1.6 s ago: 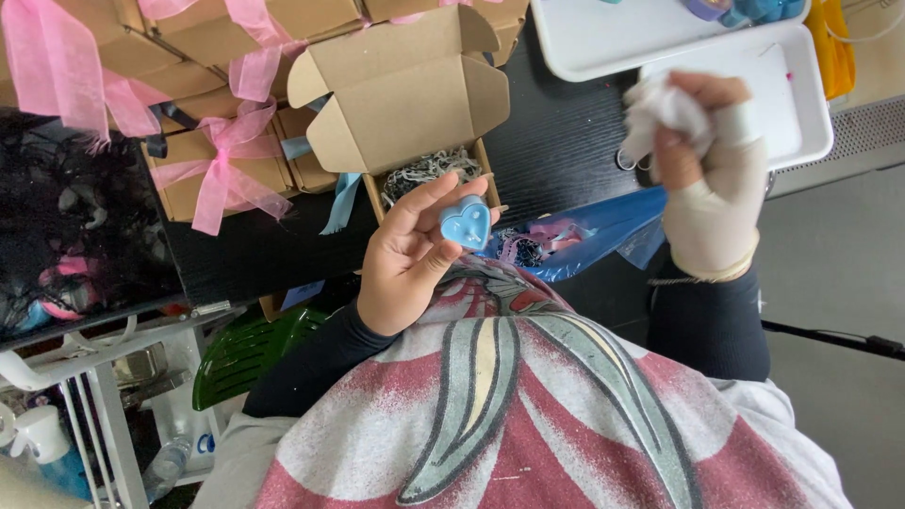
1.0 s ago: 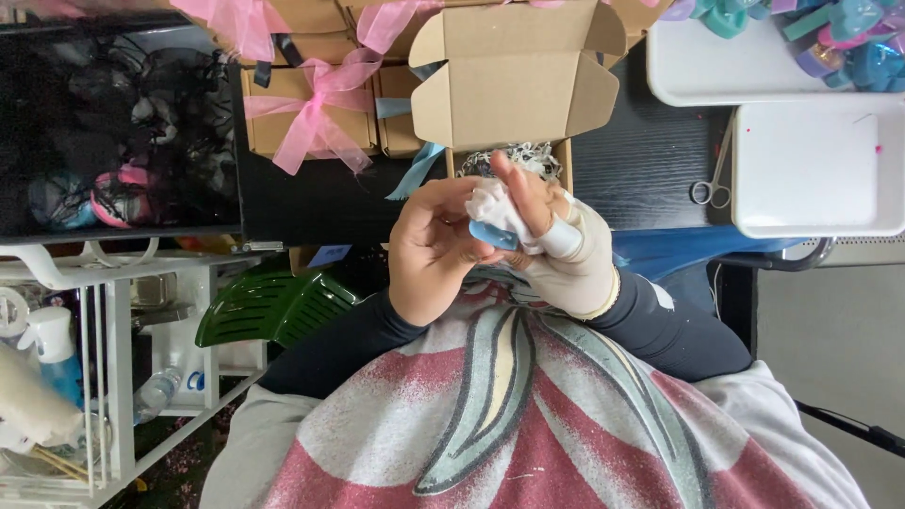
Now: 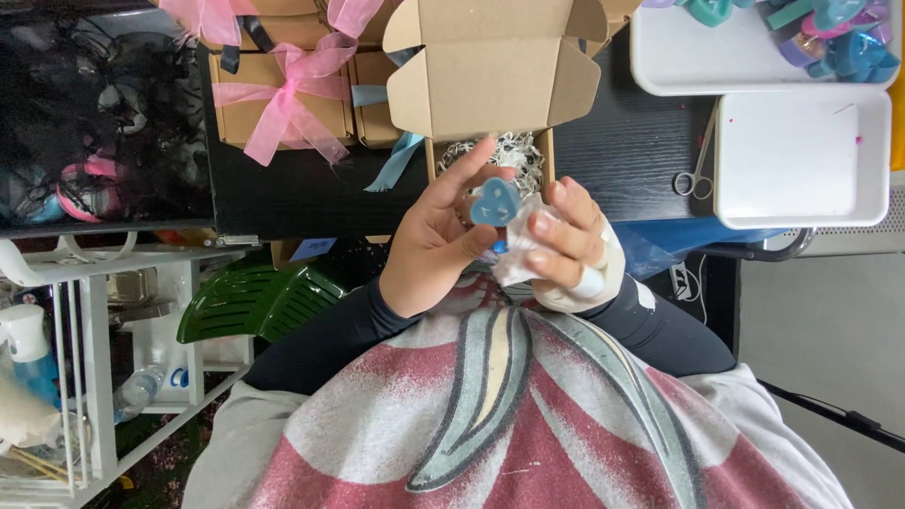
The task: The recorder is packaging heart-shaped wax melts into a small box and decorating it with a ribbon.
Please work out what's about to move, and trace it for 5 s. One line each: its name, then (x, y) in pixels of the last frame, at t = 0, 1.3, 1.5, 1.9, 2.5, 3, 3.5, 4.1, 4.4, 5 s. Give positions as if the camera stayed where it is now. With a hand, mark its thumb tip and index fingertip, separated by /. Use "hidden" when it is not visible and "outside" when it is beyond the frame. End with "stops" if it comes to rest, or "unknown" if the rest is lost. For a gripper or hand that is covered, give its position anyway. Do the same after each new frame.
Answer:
blue heart-shaped wax melt: (493, 202) (542, 258) (528, 251) (477, 241) (397, 205) (387, 197) stops
lavender heart-shaped wax melt: (684, 7) (684, 7) (684, 7) (684, 7) (684, 7) (684, 7) (694, 29) (593, 235) (547, 266) (489, 228)
crumpled white wipe: (520, 243) (528, 202) (540, 279) (584, 270) hidden hidden hidden (621, 267) (600, 264) (489, 199)
left hand: (492, 239)/(486, 153) (536, 287)/(565, 238) (523, 281)/(553, 227) (495, 272)/(493, 214) (408, 223)/(390, 168) (408, 220)/(381, 158) (414, 228)/(374, 173) (513, 241)/(538, 189) (512, 266)/(548, 205) (481, 253)/(450, 152)
right hand: (524, 257)/(540, 238) (557, 273)/(511, 236) (541, 268)/(515, 261) (597, 266)/(583, 262) (663, 20)/(677, 1) (681, 65)/(698, 29) (660, 38)/(711, 23) (594, 275)/(608, 211) (564, 298)/(565, 242) (494, 252)/(481, 194)

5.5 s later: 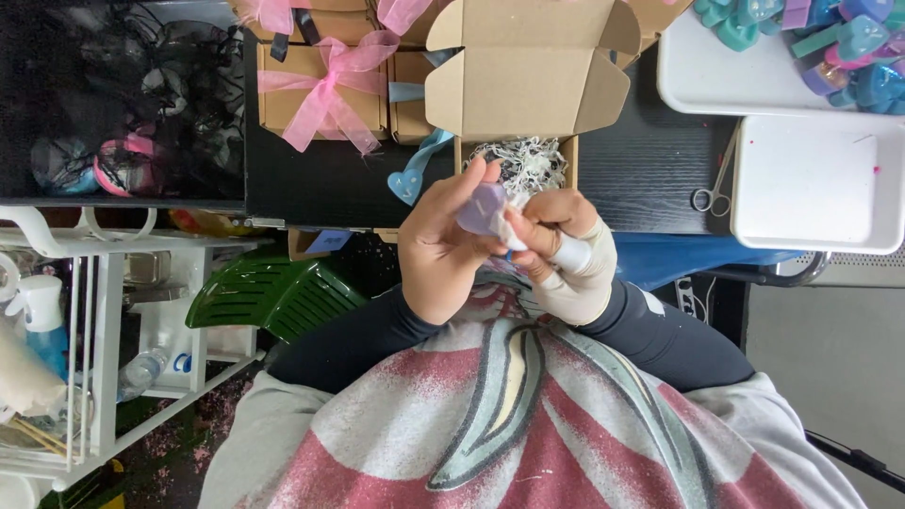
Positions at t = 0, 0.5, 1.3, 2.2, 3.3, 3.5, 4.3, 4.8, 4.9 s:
lavender heart-shaped wax melt: (481, 211) (528, 254) (515, 273) (408, 207) (424, 195) stops
crumpled white wipe: (512, 230) (512, 199) (542, 270) (672, 92) (727, 130) stops
black organza drawstring bag: hidden hidden hidden hidden hidden (108, 126) (125, 102) (376, 194) (418, 204)
left hand: (508, 249)/(480, 167) (540, 289)/(549, 222) (520, 309)/(528, 226) (425, 225)/(415, 170) (163, 141)/(116, 100) (90, 146)/(47, 87) (121, 116)/(111, 135) (345, 151)/(347, 197) (391, 154)/(380, 204)
right hand: (507, 257)/(505, 223) (570, 253)/(514, 216) (544, 291)/(521, 274) (677, 143)/(668, 132) (685, 185)/(677, 183) (691, 184)/(683, 187) (696, 189)/(696, 194) (475, 270)/(470, 271) (450, 281)/(460, 281)

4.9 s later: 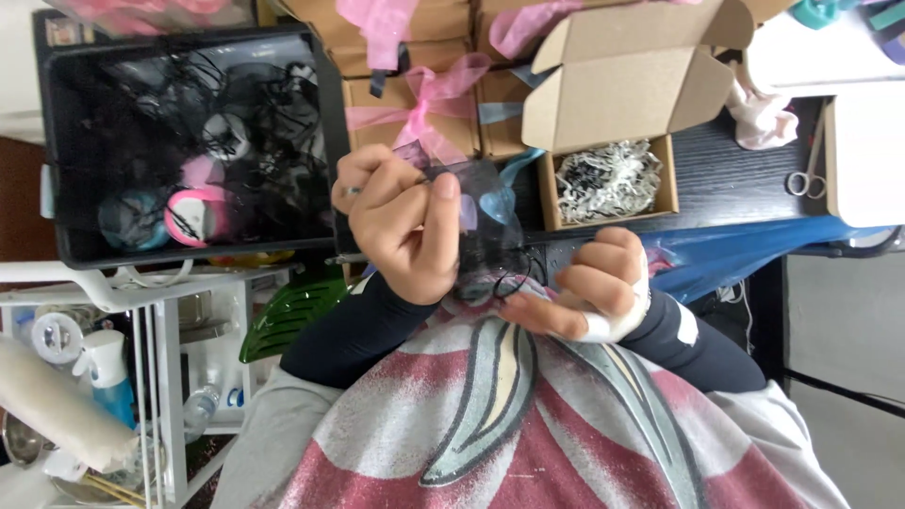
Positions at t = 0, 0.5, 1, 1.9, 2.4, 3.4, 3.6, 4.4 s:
blue heart-shaped wax melt: (498, 204) (498, 204) (498, 204) (497, 210) (547, 187) (528, 244) (520, 239) (542, 263)
black organza drawstring bag: (478, 223) (565, 234) (570, 285) (457, 276) (474, 233) (527, 247) (520, 242) (554, 256)
left hand: (451, 179)/(439, 226) (513, 182)/(485, 196) (588, 331)/(594, 244) (465, 283)/(453, 248) (483, 254)/(476, 209) (558, 268)/(548, 187) (550, 260)/(534, 175) (520, 225)/(561, 214)
right hand: (505, 292)/(519, 293) (586, 250)/(602, 254) (598, 320)/(612, 283) (525, 218)/(486, 172) (545, 218)/(556, 169) (541, 283)/(546, 239) (531, 294)/(537, 236) (607, 234)/(614, 221)

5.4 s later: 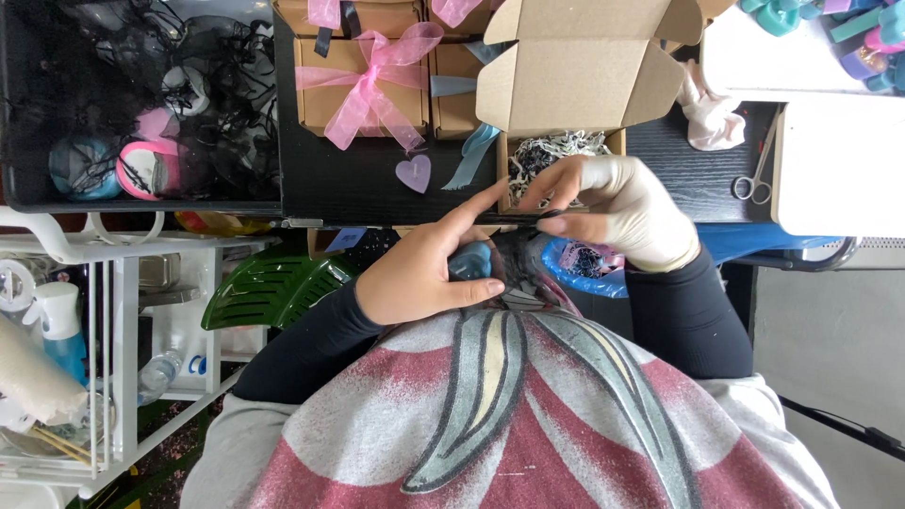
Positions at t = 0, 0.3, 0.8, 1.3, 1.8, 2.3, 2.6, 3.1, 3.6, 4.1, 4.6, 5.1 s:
blue heart-shaped wax melt: (471, 262) (476, 265) (483, 254) (489, 246) (501, 220) (551, 215) (593, 167) (535, 172) (532, 174) (529, 177) (536, 177) (534, 186)
black organza drawstring bag: (491, 254) (499, 255) (502, 247) (506, 241) (501, 216) (545, 205) (578, 167) (530, 171) (530, 173) (529, 172) (538, 169) (537, 180)
left hand: (502, 288)/(500, 173) (501, 286)/(522, 235) (512, 271)/(516, 260) (518, 273)/(515, 238) (518, 263)/(501, 165) (522, 258)/(489, 133) (503, 247)/(512, 189) (500, 232)/(505, 207) (518, 214)/(509, 186) (531, 228)/(495, 211) (542, 194)/(547, 166) (534, 197)/(527, 165)
right hand: (548, 227)/(558, 213) (606, 177)/(591, 182) (576, 192)/(594, 194) (579, 205)/(607, 193) (499, 255)/(516, 191) (548, 227)/(569, 165) (593, 181)/(598, 121) (536, 186)/(535, 145) (533, 173)/(540, 154) (540, 173)/(547, 139) (580, 183)/(581, 171) (569, 200)/(561, 188)

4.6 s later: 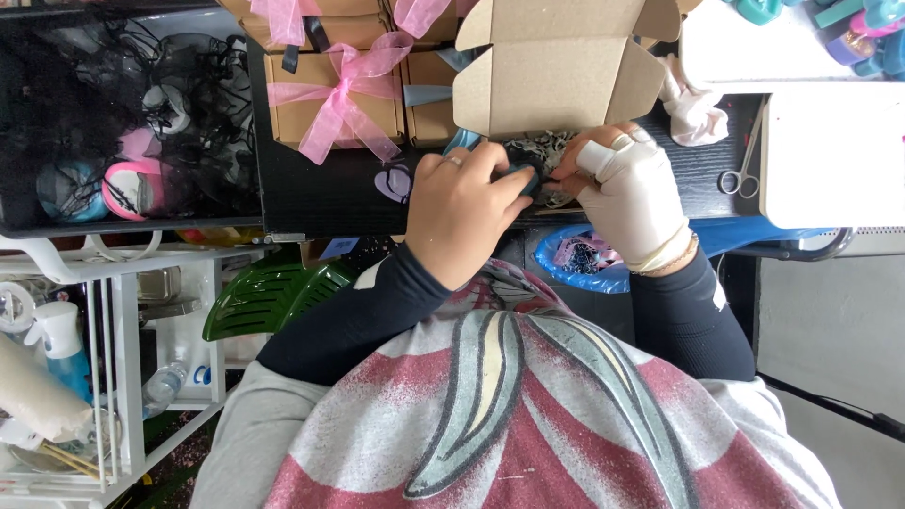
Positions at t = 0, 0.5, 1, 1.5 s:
left hand: (527, 198)/(529, 170) (520, 201)/(511, 169) (514, 200)/(505, 175) (504, 195)/(505, 183)
right hand: (564, 185)/(565, 173) (555, 202)/(547, 191) (534, 194)/(540, 178) (533, 212)/(532, 176)

